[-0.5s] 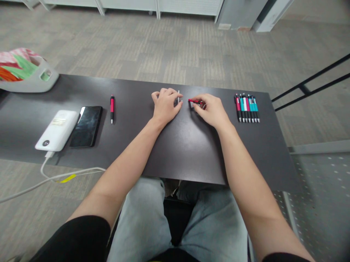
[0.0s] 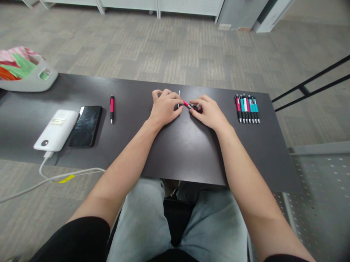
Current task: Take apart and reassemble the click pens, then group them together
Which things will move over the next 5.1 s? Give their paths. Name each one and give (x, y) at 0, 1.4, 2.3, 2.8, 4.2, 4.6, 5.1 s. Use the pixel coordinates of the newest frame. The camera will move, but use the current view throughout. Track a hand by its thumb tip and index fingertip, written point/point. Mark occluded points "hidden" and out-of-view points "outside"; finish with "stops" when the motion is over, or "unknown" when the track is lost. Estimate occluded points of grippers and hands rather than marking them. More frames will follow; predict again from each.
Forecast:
left hand: (182, 106)/(186, 108) (182, 104)/(186, 105) (181, 102)/(185, 104) (180, 100)/(185, 93) (184, 105)/(187, 103) (155, 77)/(159, 84) (154, 84)/(156, 87)
right hand: (190, 111)/(187, 105) (188, 109)/(184, 107) (186, 112)/(182, 106) (188, 111)/(184, 104) (188, 110)/(185, 103) (200, 97)/(200, 93) (197, 103)/(194, 99)

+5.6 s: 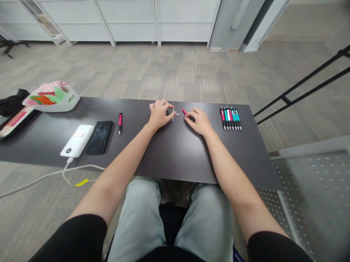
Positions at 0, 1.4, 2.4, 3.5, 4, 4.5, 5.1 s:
red pen barrel: (186, 114) (184, 119) (177, 122) (163, 117) (162, 116) (163, 119) (165, 122)
white ink refill: (173, 114) (173, 114) (173, 114) (184, 113) (190, 119) (179, 109) (177, 117)
small white click plunger: (178, 114) (165, 116) hidden hidden hidden hidden hidden
left hand: (174, 113)/(174, 110) (167, 117)/(168, 116) (173, 118)/(173, 117) (168, 118)/(166, 115) (163, 119)/(163, 111) (166, 120)/(165, 119) (170, 124)/(169, 122)
right hand: (185, 118)/(184, 119) (183, 124)/(183, 121) (177, 125)/(175, 123) (182, 119)/(183, 118) (195, 127)/(196, 127) (186, 111)/(188, 111) (175, 115)/(182, 115)

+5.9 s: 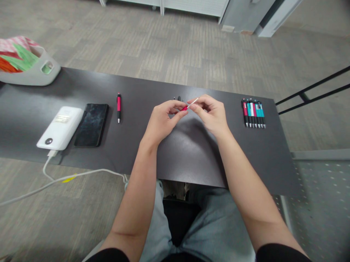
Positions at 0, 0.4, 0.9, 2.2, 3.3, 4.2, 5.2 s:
red pen barrel: (182, 109) (171, 102) (170, 101) (178, 109) (168, 103) (168, 102) (177, 109)
white ink refill: (191, 104) (173, 92) (172, 92) (187, 104) (171, 93) (171, 93) (185, 102)
black pen grip section: (179, 99) (179, 99) (179, 99) (179, 99) (179, 99) (189, 99) (201, 91)
small pen spring: (183, 102) (183, 102) (184, 106) (194, 97) (169, 86) (170, 87) (187, 98)
left hand: (186, 112)/(187, 110) (174, 103)/(172, 101) (172, 104)/(172, 101) (181, 113)/(182, 111) (171, 104)/(170, 103) (170, 105)/(170, 103) (179, 112)/(180, 110)
right hand: (187, 105)/(187, 105) (187, 109)/(183, 100) (189, 108)/(185, 107) (195, 94)/(198, 95) (178, 114)/(175, 105) (187, 102)/(190, 101) (200, 89)/(202, 83)

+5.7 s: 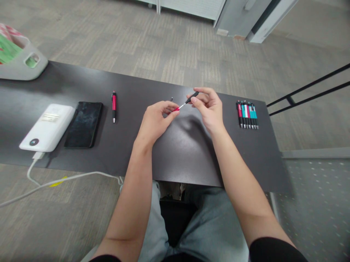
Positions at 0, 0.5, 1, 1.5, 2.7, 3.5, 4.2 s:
black pen grip section: (192, 98) (186, 105) (184, 110) stops
right hand: (188, 96)/(193, 93) (181, 104)/(190, 102) (181, 105)/(195, 110) (183, 104)/(195, 113) (184, 105)/(195, 116) (185, 101)/(193, 112) (183, 102)/(193, 113)

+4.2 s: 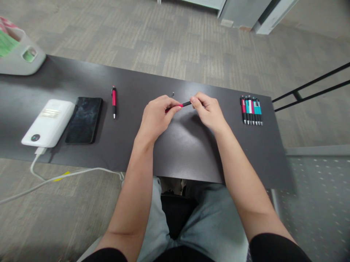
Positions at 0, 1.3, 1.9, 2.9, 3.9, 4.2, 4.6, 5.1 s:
red pen barrel: (177, 106) (163, 105) (169, 108) (171, 108) (174, 108) stops
black pen grip section: (187, 104) (174, 101) (178, 105) (182, 106) (184, 105) (186, 104) (185, 104) (187, 102)
silver pen tip cone: (173, 93) (188, 99) (187, 103) (189, 105) (191, 103) hidden hidden hidden
left hand: (180, 107)/(181, 111) (166, 107)/(167, 106) (169, 110)/(172, 109) (173, 111)/(175, 110) (175, 109)/(177, 112) (177, 107)/(178, 112) (176, 109)/(177, 111) (178, 108)/(180, 109)
right hand: (185, 97)/(195, 108) (184, 100)/(191, 100) (186, 105)/(188, 102) (188, 97)/(190, 108) (188, 99)/(193, 109) (188, 98)/(196, 108) (187, 97)/(194, 107) (191, 93)/(195, 104)

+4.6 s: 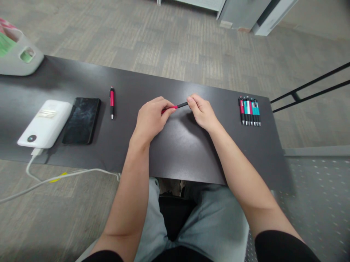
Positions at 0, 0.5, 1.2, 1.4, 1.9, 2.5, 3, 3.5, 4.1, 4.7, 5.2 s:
red pen barrel: (172, 108) (174, 107) (188, 105) (189, 105) (191, 105) (191, 97) (239, 104) (242, 105) stops
black pen grip section: (183, 105) (185, 102) (197, 98) (199, 97) (200, 96) (202, 93) hidden hidden hidden (241, 117) (241, 117)
silver pen tip cone: hidden hidden (206, 91) (207, 90) (209, 89) (213, 90) hidden hidden hidden (242, 122) (242, 122)
red click pen with black grip: (112, 103) (112, 103) (112, 103) (112, 103) (112, 103) (112, 103) (112, 103) (112, 103) (112, 103) (112, 103) (125, 100)
left hand: (174, 109)/(175, 112) (176, 108)/(178, 109) (186, 109)/(185, 114) (187, 110)/(186, 117) (187, 109)/(187, 116) (178, 108)/(174, 95) (179, 111)/(178, 108) (180, 113)/(177, 109) (180, 113)/(178, 110) (143, 98)/(142, 95) (122, 109)/(121, 98)
right hand: (185, 98)/(192, 108) (189, 93)/(193, 105) (187, 95)/(195, 101) (189, 94)/(196, 101) (194, 92)/(197, 99) (193, 91)/(197, 91) (240, 114)/(237, 112) (237, 117)/(237, 114) (236, 118)/(238, 115) (202, 118)/(206, 121) (192, 117)/(195, 120)

